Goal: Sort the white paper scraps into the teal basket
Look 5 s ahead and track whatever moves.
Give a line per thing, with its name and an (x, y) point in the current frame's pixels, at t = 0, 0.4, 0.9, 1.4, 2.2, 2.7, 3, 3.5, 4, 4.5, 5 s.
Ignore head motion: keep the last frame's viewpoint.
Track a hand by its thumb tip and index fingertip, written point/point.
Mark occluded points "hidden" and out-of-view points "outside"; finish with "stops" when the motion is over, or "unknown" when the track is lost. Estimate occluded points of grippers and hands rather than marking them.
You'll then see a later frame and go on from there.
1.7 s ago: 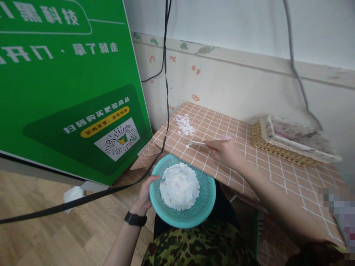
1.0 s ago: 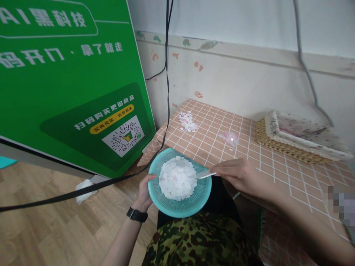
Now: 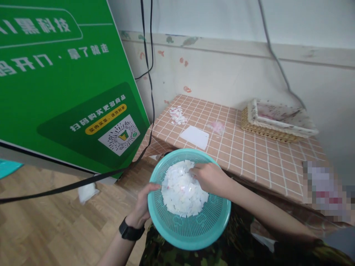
teal plastic basket: (189, 199) (194, 194) (194, 189) (193, 195) (195, 198) (198, 195) stops
left hand: (161, 186)/(167, 185) (165, 178)/(171, 177) (165, 175)/(173, 173) (164, 178)/(170, 178) (167, 178)/(173, 177) (170, 176)/(175, 177) (170, 176)/(176, 178) (169, 175)/(175, 176) stops
right hand: (198, 175)/(195, 176) (201, 167)/(195, 168) (195, 173)/(197, 178) (212, 131)/(212, 130) (222, 122)/(219, 122) (190, 166)/(194, 168) (192, 164)/(192, 166) (194, 162)/(193, 165) (192, 163)/(193, 166) (193, 184)/(192, 187) (195, 180)/(196, 183)

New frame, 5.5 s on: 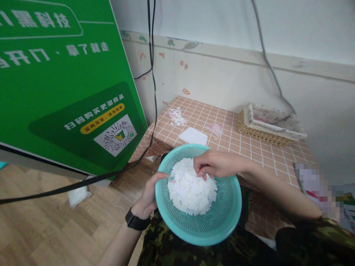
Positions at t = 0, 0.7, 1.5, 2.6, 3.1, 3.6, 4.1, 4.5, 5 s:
teal plastic basket: (198, 194) (186, 203) (181, 195) (191, 184) stops
white scraper card: (194, 137) (194, 137) (193, 136) (181, 115) (182, 118) (185, 118) (183, 116) (183, 116) (183, 120)
left hand: (169, 175)/(173, 177) (163, 187)/(165, 189) (160, 183)/(163, 186) (171, 172)/(177, 174) stops
right hand: (199, 175)/(203, 178) (221, 127)/(217, 127) (199, 145)/(203, 133) (188, 119)/(187, 117) (191, 121)/(191, 121) (195, 122)/(195, 122) (194, 120)/(195, 120) (194, 120)/(194, 120) (196, 123)/(194, 124)

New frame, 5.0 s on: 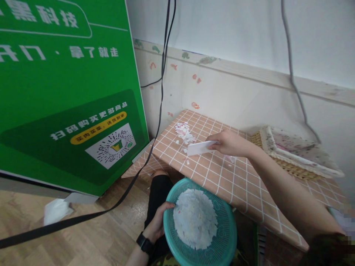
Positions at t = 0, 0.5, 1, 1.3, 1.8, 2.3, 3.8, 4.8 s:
teal plastic basket: (200, 225) (190, 222) (187, 222) (188, 222) (192, 224) (190, 222) (171, 208) (173, 210)
white scraper card: (201, 148) (201, 151) (185, 165) (225, 157) (199, 150) (200, 159) (199, 149) (198, 144)
left hand: (174, 205)/(181, 206) (165, 206)/(171, 208) (163, 205)/(164, 209) (163, 206)/(166, 208) (167, 204)/(171, 207) (167, 205)/(170, 207) (147, 198)/(150, 197) (150, 198)/(152, 199)
right hand: (211, 147)/(208, 148) (211, 156)/(208, 154) (196, 180)/(188, 171) (230, 168)/(228, 163) (209, 152)/(208, 154) (212, 163)/(206, 164) (210, 149)/(204, 150) (207, 143)/(203, 144)

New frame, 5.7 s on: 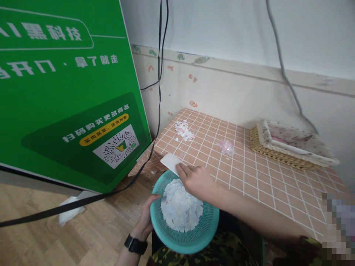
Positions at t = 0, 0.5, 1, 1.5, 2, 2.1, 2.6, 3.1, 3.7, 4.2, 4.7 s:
teal plastic basket: (185, 211) (192, 215) (190, 209) (169, 195) (181, 206) (182, 203) (178, 195) (181, 199) (185, 205) (190, 202) (191, 203)
white scraper card: (172, 163) (203, 155) (196, 142) (185, 138) (172, 166) (180, 150) (183, 164) (199, 138) (200, 133) (204, 131) (207, 131)
left hand: (161, 196)/(163, 198) (169, 197)/(172, 200) (168, 196)/(171, 198) (148, 192)/(150, 189) (158, 195)/(161, 196) (160, 194)/(162, 195) (156, 187)/(159, 185) (158, 189)/(160, 189) (162, 190)/(166, 191) (169, 188)/(173, 189) (170, 187)/(173, 189)
right hand: (184, 176)/(177, 168) (213, 169)/(207, 160) (201, 145)/(201, 149) (191, 143)/(190, 145) (184, 172)/(180, 172) (188, 158)/(185, 158) (193, 162)/(187, 164) (207, 141)/(207, 145) (209, 134)/(208, 136) (212, 132)/(211, 134) (216, 132)/(217, 134)

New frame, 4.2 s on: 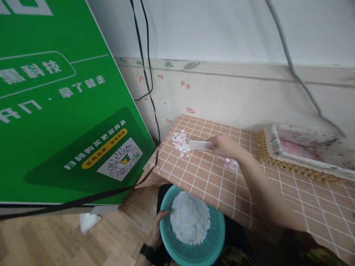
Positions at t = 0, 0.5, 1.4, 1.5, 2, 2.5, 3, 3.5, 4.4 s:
teal plastic basket: (192, 225) (194, 225) (194, 225) (195, 225) (203, 231) (208, 230) (205, 230) (203, 229) (202, 230)
white scraper card: (201, 146) (205, 146) (204, 148) (204, 149) (211, 152) (213, 157) (203, 160) (214, 163) (223, 173)
small bunch of white paper scraps: (186, 150) (190, 152) (190, 154) (190, 155) (193, 160) (193, 160) (193, 161) (202, 170) (205, 174)
left hand: (169, 210)/(174, 210) (171, 208)/(175, 209) (171, 209)/(175, 210) (172, 209)/(175, 210) (178, 210)/(182, 210) (182, 210)/(187, 212) (180, 210)/(185, 210) stops
right hand: (210, 147)/(209, 149) (215, 147)/(216, 149) (214, 149)/(216, 152) (215, 151)/(217, 153) (221, 154)/(222, 155) (222, 160)/(223, 164) (215, 163)/(212, 165) (224, 164)/(223, 168) (234, 176)/(235, 181)

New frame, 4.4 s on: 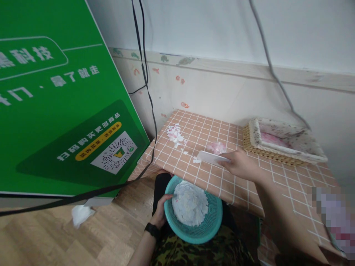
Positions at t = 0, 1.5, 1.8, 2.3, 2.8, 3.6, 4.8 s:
white scraper card: (212, 159) (204, 156) (209, 154) (209, 154) (208, 156) (206, 156) (205, 158)
right hand: (221, 161)/(222, 165) (214, 158)/(214, 162) (219, 156)/(216, 158) (218, 156)/(215, 157) (217, 156)/(214, 158) (216, 156)/(213, 159) (214, 160)/(214, 164)

